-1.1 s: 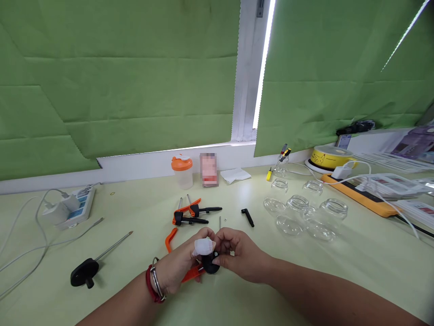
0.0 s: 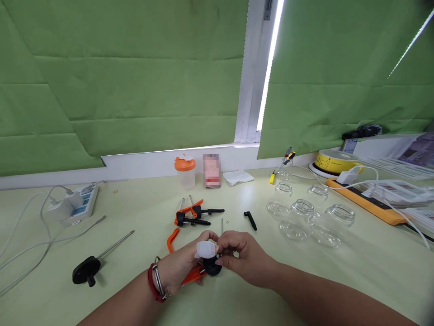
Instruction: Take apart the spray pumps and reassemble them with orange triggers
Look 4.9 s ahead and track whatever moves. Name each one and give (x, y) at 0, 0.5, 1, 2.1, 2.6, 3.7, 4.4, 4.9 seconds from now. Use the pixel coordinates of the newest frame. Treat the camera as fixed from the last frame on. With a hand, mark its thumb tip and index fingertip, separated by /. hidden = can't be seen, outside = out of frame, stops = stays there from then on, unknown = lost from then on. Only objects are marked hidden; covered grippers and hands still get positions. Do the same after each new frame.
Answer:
black spray pump with orange trigger: (211, 265) (211, 268) (211, 266) (214, 248) (213, 249) stops
left hand: (216, 249)/(221, 246) (217, 258)/(216, 252) (217, 250)/(217, 253) (232, 284)/(218, 233) (229, 284)/(218, 238) (228, 281)/(218, 242) (231, 284)/(218, 242) (234, 284)/(219, 243)
right hand: (218, 263)/(216, 257) (218, 266)/(217, 262) (220, 260)/(215, 257) (224, 254)/(219, 254) (225, 257)/(222, 259) (226, 257)/(223, 260) (226, 256)/(221, 260) (226, 256)/(224, 263)

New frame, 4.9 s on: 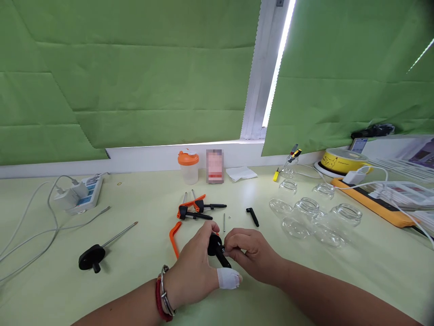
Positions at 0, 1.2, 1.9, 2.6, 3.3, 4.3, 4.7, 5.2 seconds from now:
left hand: (236, 278)/(221, 237) (234, 277)/(221, 238) (230, 275)/(221, 238) (231, 271)/(221, 236) (227, 276)/(221, 239) (233, 278)/(223, 235) (236, 282)/(223, 239) (231, 270)/(221, 234)

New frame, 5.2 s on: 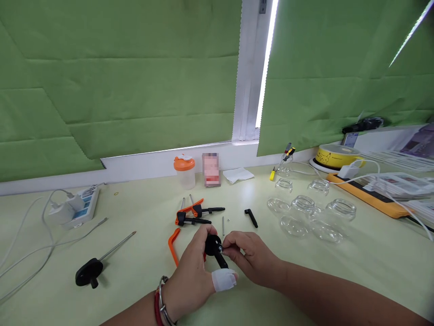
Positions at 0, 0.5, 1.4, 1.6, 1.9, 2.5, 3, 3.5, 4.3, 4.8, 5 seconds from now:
black spray pump with orange trigger: (214, 246) (213, 245) (214, 249) (214, 249) (215, 249) (213, 240) (222, 202) stops
left hand: (230, 275)/(219, 239) (233, 282)/(218, 232) (232, 285)/(221, 241) (234, 286)/(222, 242) (234, 286)/(222, 240) (229, 276)/(219, 230) (241, 296)/(258, 287) (243, 307)/(254, 292) (235, 298)/(234, 301) outside outside
right hand: (227, 249)/(226, 253) (227, 249)/(226, 253) (231, 251)/(221, 258) (232, 251)/(221, 258) (229, 252)/(222, 257) (223, 258)/(224, 275) (239, 209)/(236, 212) (238, 202)/(240, 206) (219, 221)/(215, 214) (94, 317)/(81, 294) (96, 306)/(102, 284)

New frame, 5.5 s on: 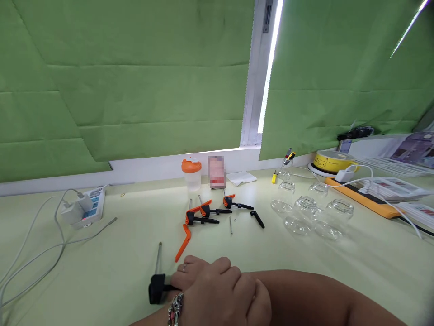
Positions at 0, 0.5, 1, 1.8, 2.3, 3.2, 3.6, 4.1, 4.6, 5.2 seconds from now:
black pump head with metal tube: (161, 278) (225, 297) (224, 291) (220, 276) (218, 267) (224, 273) (224, 272) (222, 240) (225, 241) (233, 262)
orange trigger lever: (186, 239) (202, 232) (198, 228) (239, 248) (243, 229) (242, 230) (244, 242) (252, 226) (247, 238) (242, 257)

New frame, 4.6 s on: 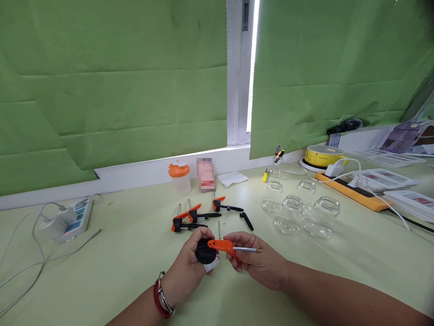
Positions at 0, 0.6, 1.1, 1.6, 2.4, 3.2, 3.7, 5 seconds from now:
black pump head with metal tube: (205, 251) (212, 274) (211, 278) (208, 266) (198, 250) (204, 258) (209, 257) (209, 256)
orange trigger lever: (227, 246) (221, 268) (220, 271) (220, 266) (205, 237) (220, 250) (212, 246) (201, 254)
thin metal pin: (219, 229) (219, 229) (219, 229) (219, 229) (214, 255) (209, 244) (206, 235) hidden
left hand: (222, 258)/(214, 240) (225, 296)/(230, 254) (218, 266)/(225, 251) (221, 278)/(225, 252) (194, 228)/(206, 229) (210, 233)/(216, 241) (214, 236)/(214, 244) (202, 230)/(215, 233)
right hand: (234, 251)/(226, 240) (229, 265)/(230, 260) (227, 267)/(226, 256) (226, 261)/(227, 256) (233, 292)/(213, 281) (210, 256)/(204, 261) (206, 224)/(205, 222) (210, 265)/(200, 260)

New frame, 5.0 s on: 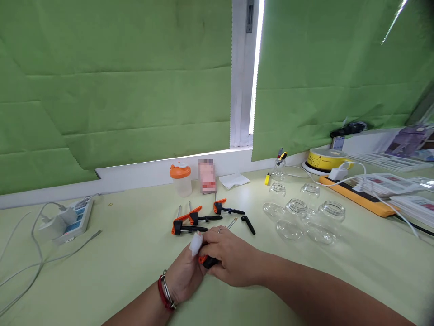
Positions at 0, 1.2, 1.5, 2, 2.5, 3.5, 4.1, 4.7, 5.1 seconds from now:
black pump head with metal tube: (210, 261) (206, 242) (200, 238) (198, 237) (196, 237) (194, 238) (194, 236) (201, 237) (198, 231)
orange trigger lever: (203, 259) (207, 231) (202, 225) (200, 224) (199, 224) (197, 223) (193, 225) (195, 223) (196, 223)
black plastic nozzle: (249, 224) (250, 226) (247, 220) (224, 242) (221, 242) (218, 242) (216, 251) (217, 264) (217, 265)
left hand: (204, 233)/(217, 237) (213, 240)/(214, 238) (207, 233)/(209, 233) (204, 231)/(206, 230) (210, 247)/(204, 232) (209, 245)/(202, 229) (212, 261)/(198, 226) (218, 279)/(204, 216) (226, 281)/(207, 220)
right hand: (211, 271)/(201, 265) (246, 220)/(253, 220) (255, 225)/(254, 222) (230, 247)/(232, 245) (224, 245)/(222, 245) (223, 246)/(210, 244) (210, 249)/(204, 245) (211, 257)/(203, 253) (212, 256)/(204, 252)

